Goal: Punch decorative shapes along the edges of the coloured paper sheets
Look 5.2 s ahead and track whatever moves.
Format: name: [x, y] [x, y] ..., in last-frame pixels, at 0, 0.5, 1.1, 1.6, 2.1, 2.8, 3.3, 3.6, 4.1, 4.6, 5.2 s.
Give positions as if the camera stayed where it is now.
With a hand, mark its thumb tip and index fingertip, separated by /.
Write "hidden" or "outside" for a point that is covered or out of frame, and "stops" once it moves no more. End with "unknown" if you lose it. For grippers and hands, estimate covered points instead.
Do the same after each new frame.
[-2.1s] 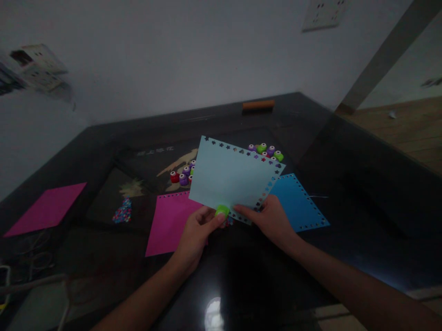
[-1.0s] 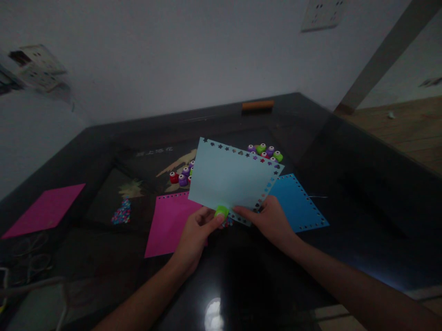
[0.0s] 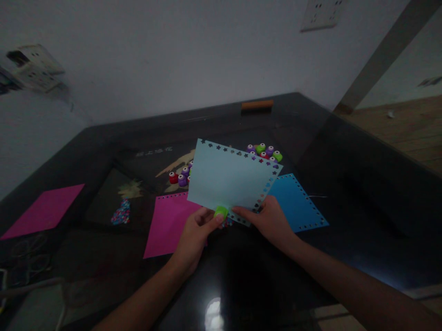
light blue paper sheet: [231, 180] [231, 180] [231, 181] [230, 181] [231, 181] [230, 183] [232, 179] [233, 177] [240, 170] stops
green craft punch: [221, 213] [220, 213] [220, 213] [221, 213] [221, 213] [221, 214] [223, 213] [222, 213] [215, 209] [212, 210] [216, 215]
left hand: [225, 214]/[226, 208] [226, 214]/[227, 205] [225, 214]/[226, 207] [224, 215]/[226, 208] [224, 215]/[226, 208] [225, 216]/[226, 210] [227, 216]/[228, 209] [227, 216]/[227, 209] [216, 208]/[219, 201] [207, 203]/[219, 201] [222, 219]/[227, 207]
right hand: [233, 208]/[234, 200] [233, 208]/[235, 203] [233, 208]/[235, 205] [234, 208]/[234, 202] [234, 209]/[235, 205] [234, 208]/[235, 204] [234, 207]/[237, 207] [234, 205]/[235, 201] [239, 198]/[239, 194] stops

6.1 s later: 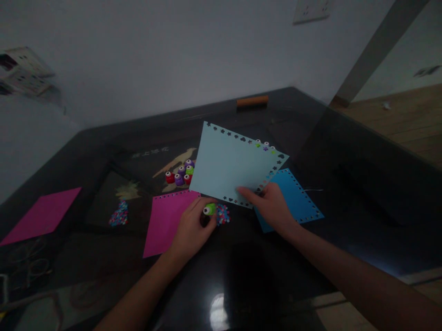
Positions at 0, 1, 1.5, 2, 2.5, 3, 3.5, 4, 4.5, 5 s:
light blue paper sheet: [235, 165] [260, 145] [309, 150] [320, 146] [308, 151] [294, 165] [286, 190] [284, 194] stops
green craft punch: [210, 210] [211, 201] [240, 175] [250, 161] stops
left hand: [214, 213]/[218, 204] [214, 206]/[216, 194] [243, 179]/[243, 170] [251, 164]/[253, 158] [242, 165]/[248, 155] [249, 213]/[260, 210] [245, 211]/[255, 207] [250, 212]/[257, 202] stops
right hand: [238, 188]/[239, 195] [274, 156]/[270, 154] [319, 156]/[317, 154] [333, 152]/[327, 150] [323, 155]/[316, 155] [306, 170]/[304, 164] [295, 186]/[292, 176] [293, 189]/[293, 178] stops

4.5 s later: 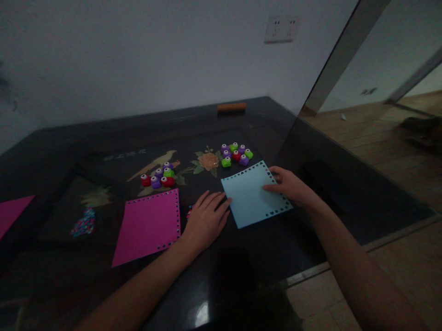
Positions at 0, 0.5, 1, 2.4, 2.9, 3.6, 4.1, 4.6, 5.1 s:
pink paper sheet with punched edges: [148, 224] [148, 224] [148, 224] [148, 224] [148, 224] [148, 224] [146, 223] [145, 224] [137, 214]
left hand: [227, 211]/[233, 200] [227, 211]/[233, 202] [227, 212]/[232, 201] [156, 200]/[167, 192] [139, 203]/[144, 193] [151, 216]/[147, 196] [145, 211]/[142, 199] [138, 216]/[129, 226] [125, 201]/[130, 211]
right hand: [263, 187]/[263, 176] [262, 188]/[262, 176] [269, 179]/[269, 167] [268, 175]/[268, 171] [225, 180]/[223, 179] [173, 208]/[172, 192] [172, 207]/[172, 191] [173, 208]/[175, 194] [167, 192]/[172, 193]

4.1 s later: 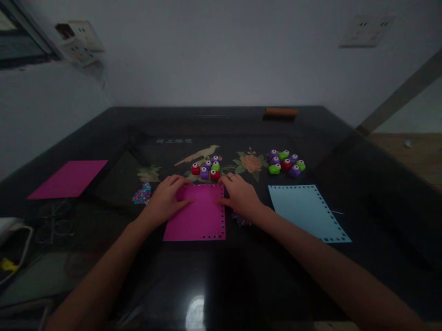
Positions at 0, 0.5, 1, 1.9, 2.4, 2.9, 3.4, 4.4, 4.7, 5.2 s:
pink paper sheet with punched edges: [198, 211] [197, 211] [198, 200] [204, 187] [202, 183] [195, 173] [184, 164] [161, 154] [163, 154] [159, 153]
left hand: [194, 198]/[192, 186] [190, 201]/[179, 208] [186, 185]/[185, 195] [202, 213]/[196, 221] [204, 211]/[199, 216] [197, 201]/[193, 211] [190, 188]/[189, 199] [176, 176]/[180, 186] stops
right hand: [218, 201]/[219, 185] [217, 202]/[221, 189] [221, 186]/[225, 188] [226, 174]/[230, 175] [226, 170]/[229, 172] [231, 162]/[231, 170] [233, 164]/[231, 169] [215, 178]/[216, 172] stops

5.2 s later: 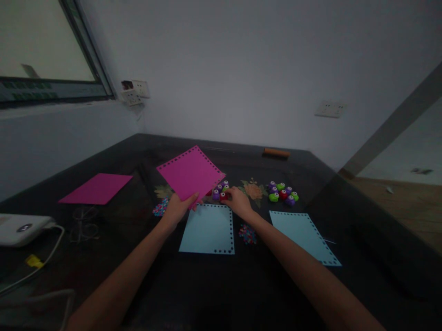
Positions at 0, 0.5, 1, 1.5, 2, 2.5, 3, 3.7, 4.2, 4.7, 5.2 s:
pink paper sheet with punched edges: [192, 174] [190, 175] [200, 182] [209, 188] [214, 192] [218, 195] [220, 199] [220, 202] [221, 204] stops
red craft punch: [225, 196] [228, 196] [243, 205] [252, 216] [253, 221] [251, 223] stops
left hand: [199, 192]/[199, 200] [201, 195]/[201, 197] [209, 202]/[209, 204] [217, 209]/[215, 212] [222, 215]/[219, 222] [226, 218]/[224, 224] [232, 224]/[231, 233] [230, 228]/[229, 237] [231, 232]/[231, 239] [232, 233]/[232, 238] [231, 234]/[232, 242]
right hand: [222, 202]/[224, 195] [225, 201]/[227, 195] [240, 211]/[238, 201] [247, 223]/[246, 212] [248, 231]/[248, 216] [249, 227]/[246, 217] [247, 232]/[246, 220] [246, 234]/[246, 223] [245, 233]/[245, 221] stops

